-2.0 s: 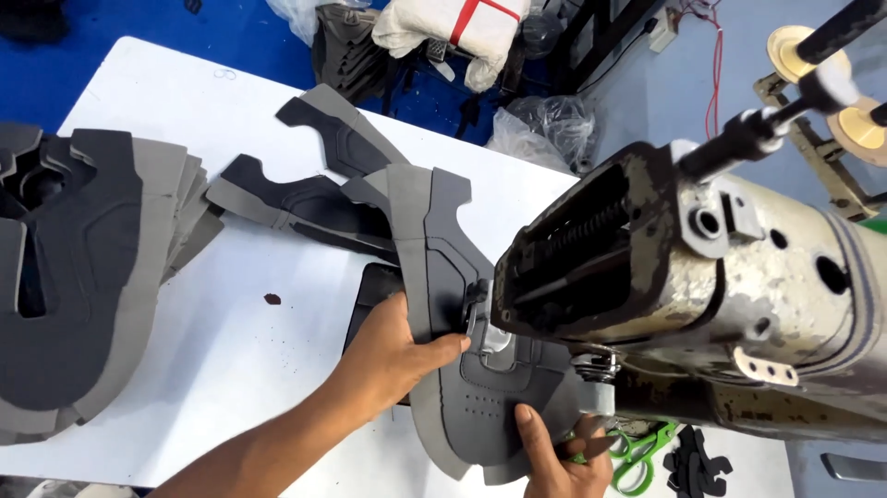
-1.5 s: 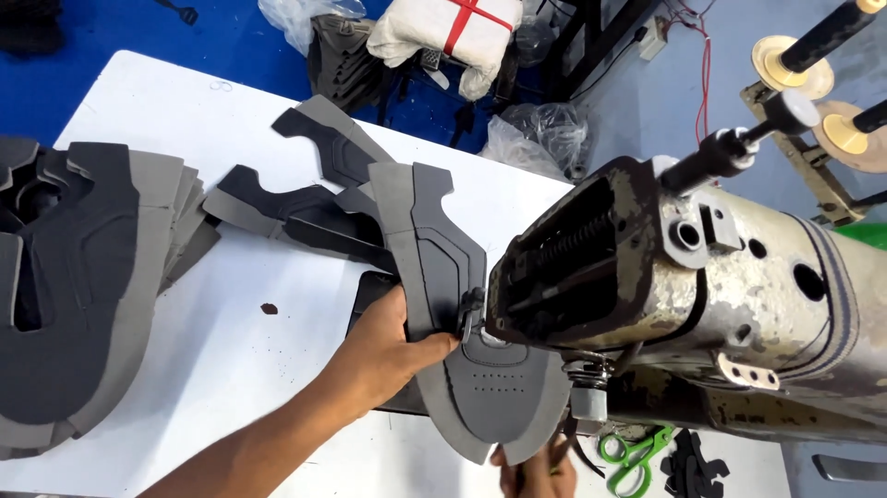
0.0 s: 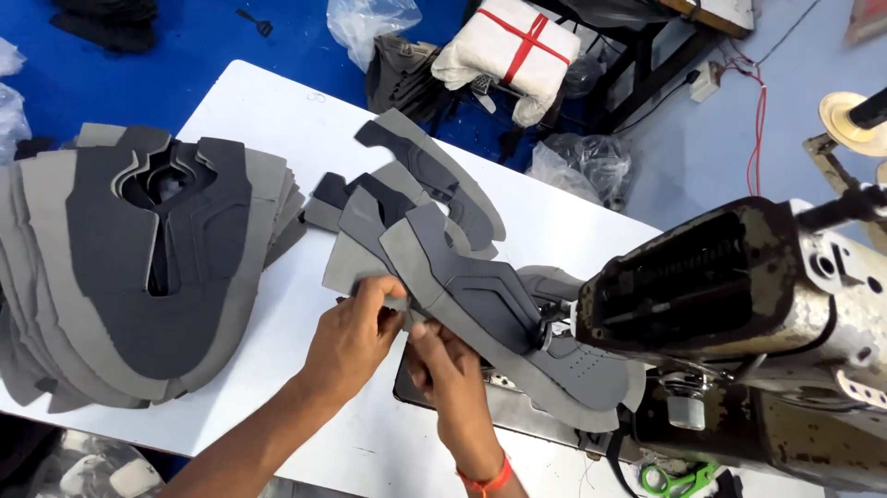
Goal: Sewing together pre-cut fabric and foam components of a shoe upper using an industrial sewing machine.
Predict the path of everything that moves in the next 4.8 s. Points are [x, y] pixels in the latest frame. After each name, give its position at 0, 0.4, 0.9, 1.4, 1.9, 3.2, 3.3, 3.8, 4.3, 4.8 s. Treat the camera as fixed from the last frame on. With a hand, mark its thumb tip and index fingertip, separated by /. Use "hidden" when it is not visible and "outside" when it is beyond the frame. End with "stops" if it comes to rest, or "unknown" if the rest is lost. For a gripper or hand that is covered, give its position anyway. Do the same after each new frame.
black and grey shoe upper: [516, 329] [516, 329] [516, 329] [503, 340] [508, 339] [545, 348] [542, 348] [539, 340] [546, 307] [532, 320]
black and grey shoe upper: [363, 242] [361, 237] [430, 210] stops
green-handled thread snips: [416, 321] [418, 318] [482, 455] [596, 390] [600, 376] [606, 413] [606, 413] [615, 406] [618, 382] [592, 399]
left hand: [398, 312]/[392, 291] [387, 300]/[382, 280] [489, 264]/[499, 232] [534, 334]/[526, 306] [535, 329]/[535, 299] [531, 372]/[520, 330] [530, 375]/[517, 332] [522, 377]/[514, 327] [531, 338]/[531, 292] [524, 319]/[529, 294]
right hand: [421, 327]/[416, 350] [424, 318]/[419, 343] [450, 427]/[475, 388] [559, 366]/[571, 341] [567, 353]/[572, 331] [576, 397]/[589, 360] [576, 398]/[591, 362] [580, 389]/[603, 354] [586, 365]/[593, 360] [558, 380]/[564, 353]

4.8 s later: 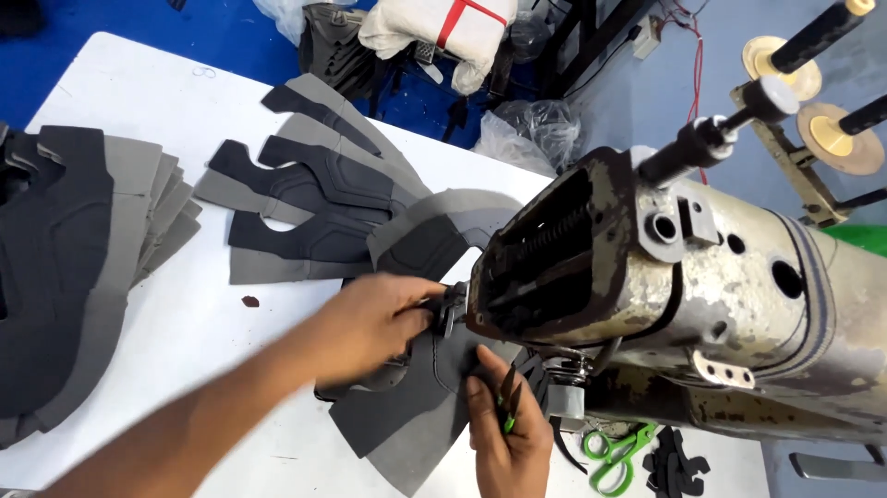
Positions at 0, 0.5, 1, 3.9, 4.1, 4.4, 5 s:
black and grey shoe upper: [437, 325] [432, 321] [438, 326] [435, 241] stops
black and grey shoe upper: [42, 284] [42, 284] [42, 284] [417, 492] [445, 467] [445, 473] [422, 458]
green-handled thread snips: [509, 401] [529, 360] [529, 373] hidden hidden outside [470, 495]
left hand: [426, 325]/[436, 295] [423, 357]/[428, 286] [424, 300]/[467, 269] outside/[337, 469] outside/[404, 479] outside outside
right hand: [473, 385]/[481, 354] [495, 358]/[492, 332] [494, 361]/[495, 346] unknown

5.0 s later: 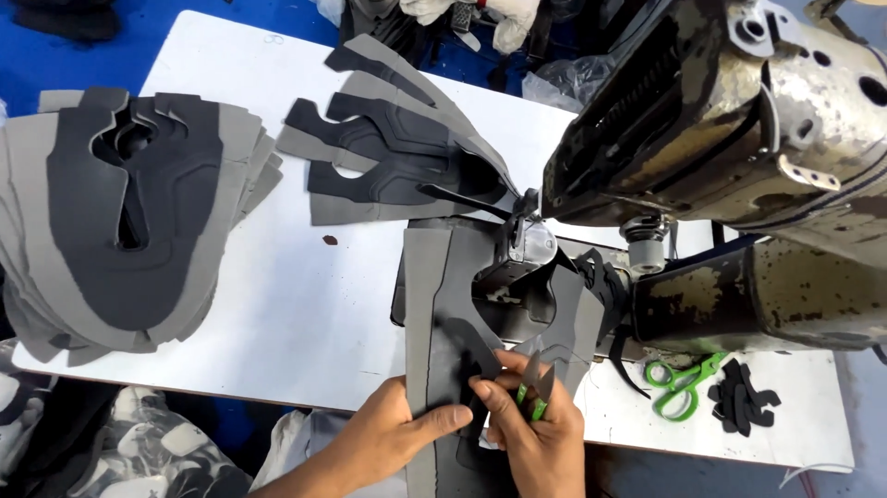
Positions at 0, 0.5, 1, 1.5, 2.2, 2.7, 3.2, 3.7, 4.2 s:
black and grey shoe upper: [488, 360] [495, 371] [502, 377] [505, 378] [505, 374] [506, 372] [504, 375] [498, 373] [527, 348]
green-handled thread snips: [534, 391] [602, 415] [610, 419] [615, 417] [615, 416] [619, 415] [669, 399] [561, 374] [579, 395]
left hand: [465, 412]/[456, 415] [466, 423]/[458, 401] [473, 415]/[469, 390] [474, 411]/[464, 384] [473, 407]/[465, 379] [474, 405]/[465, 379] [478, 418]/[469, 377] [474, 447]/[473, 420] [514, 378]/[502, 348]
right hand: [485, 389]/[499, 358] [547, 391]/[568, 371] [565, 410]/[576, 387] [565, 407]/[584, 374] [566, 409]/[587, 373] [572, 404]/[590, 371] [632, 371]/[651, 350] [501, 386]/[509, 365] [525, 379]/[538, 371]

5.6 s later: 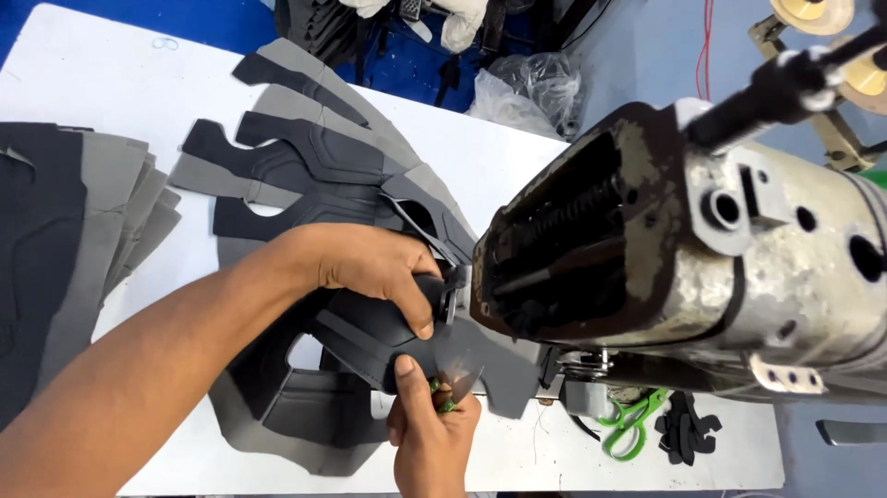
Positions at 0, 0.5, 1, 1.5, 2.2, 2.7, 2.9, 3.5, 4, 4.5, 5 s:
black and grey shoe upper: [423, 214] [423, 214] [423, 214] [423, 214] [423, 214] [423, 214] [423, 214] [423, 214] [423, 214] [423, 214] [320, 207]
black and grey shoe upper: [374, 346] [369, 382] [370, 405] [371, 386] [423, 381] [450, 380] [447, 381] [445, 373] [447, 347] [444, 319] [441, 338]
green-handled thread snips: [450, 390] [466, 383] [480, 384] [493, 370] [569, 416] [588, 463] [581, 467] [567, 476] [575, 437] [541, 450] hidden
left hand: [422, 332]/[418, 327] [428, 338]/[432, 334] [408, 368]/[418, 343] [418, 352]/[424, 325] [427, 337]/[431, 296] [437, 355]/[437, 334] [437, 371]/[436, 342] [441, 377]/[433, 348] [445, 352]/[432, 318] [424, 334]/[425, 291] [367, 256]/[346, 235]
right hand: [407, 362]/[397, 383] [419, 365]/[419, 400] [434, 368]/[442, 404] [449, 354]/[441, 362] [528, 379]/[530, 384] [523, 435]/[561, 402] [507, 444]/[553, 399] [499, 443]/[542, 402] [510, 408]/[537, 387] [535, 429]/[502, 421] [460, 449]/[448, 446]

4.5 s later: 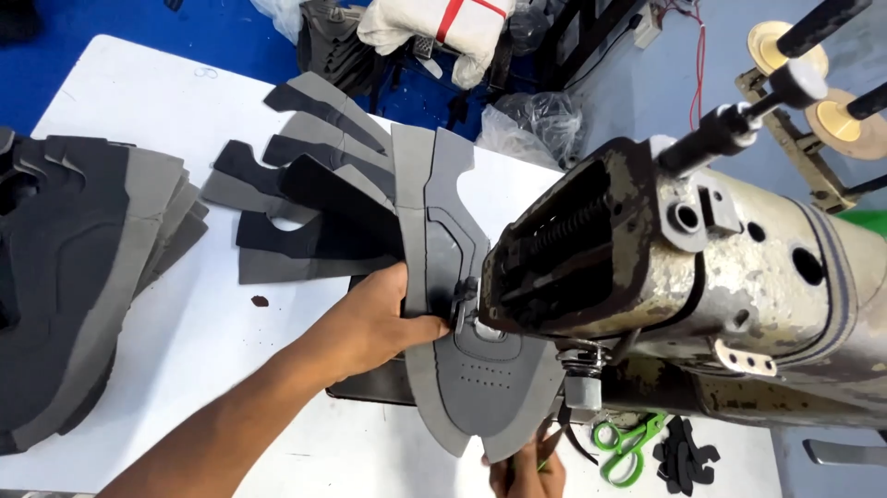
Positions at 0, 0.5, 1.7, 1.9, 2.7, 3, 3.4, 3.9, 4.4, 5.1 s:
black and grey shoe upper: [349, 208] [343, 213] [328, 151] stops
black and grey shoe upper: [460, 311] [457, 329] [457, 329] [457, 329] [420, 343] [429, 330] [458, 334] [472, 354] [469, 335] [458, 328]
green-handled thread snips: [545, 452] hidden [383, 425] [436, 449] [537, 365] [538, 369] [531, 442] [550, 437] [565, 402] [512, 408]
left hand: [443, 322]/[443, 286] [390, 256]/[373, 235] [254, 247]/[260, 192] [403, 263]/[409, 228] [449, 330]/[451, 296] [449, 317]/[457, 284] [458, 352]/[437, 333] [460, 374]/[453, 325] [449, 363]/[440, 317] [454, 301]/[481, 283]
right hand: [539, 431]/[507, 423] [466, 449]/[455, 446] [348, 414]/[367, 384] [402, 435]/[432, 383] [506, 349]/[513, 330] [503, 351]/[512, 335] [499, 427]/[537, 371] [507, 427]/[533, 377] [527, 393]/[545, 365] [477, 402]/[485, 367]

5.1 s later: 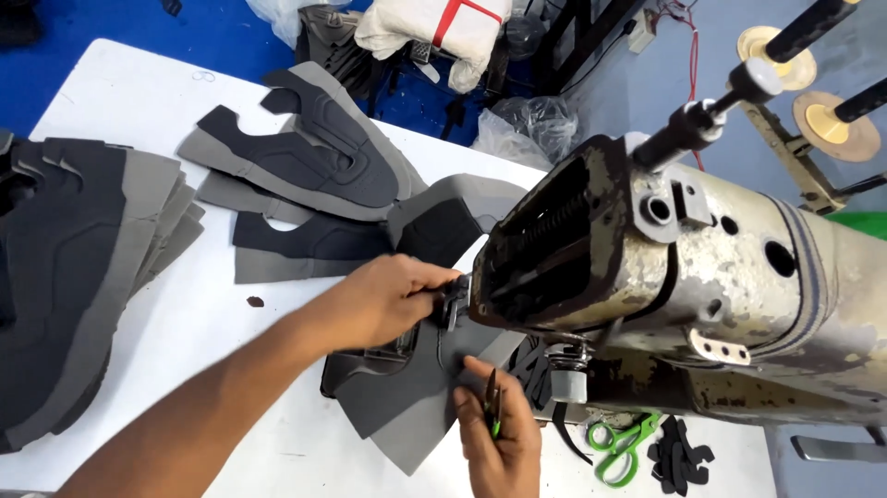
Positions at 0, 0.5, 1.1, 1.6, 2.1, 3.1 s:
black and grey shoe upper: [441, 325] [434, 321] [437, 314] [452, 256] [459, 253] [453, 262]
green-handled thread snips: [493, 405] [511, 387] [528, 369] [481, 434] [479, 490] hidden
left hand: [436, 299]/[464, 281] [423, 350]/[424, 299] [425, 292]/[462, 273] [428, 268]/[436, 232] [426, 291]/[431, 245] [377, 479]/[365, 479]
right hand: [459, 398]/[468, 364] [477, 372]/[490, 341] [484, 356]/[495, 335] [470, 420]/[462, 411] [456, 471]/[453, 468] [570, 303]/[571, 295]

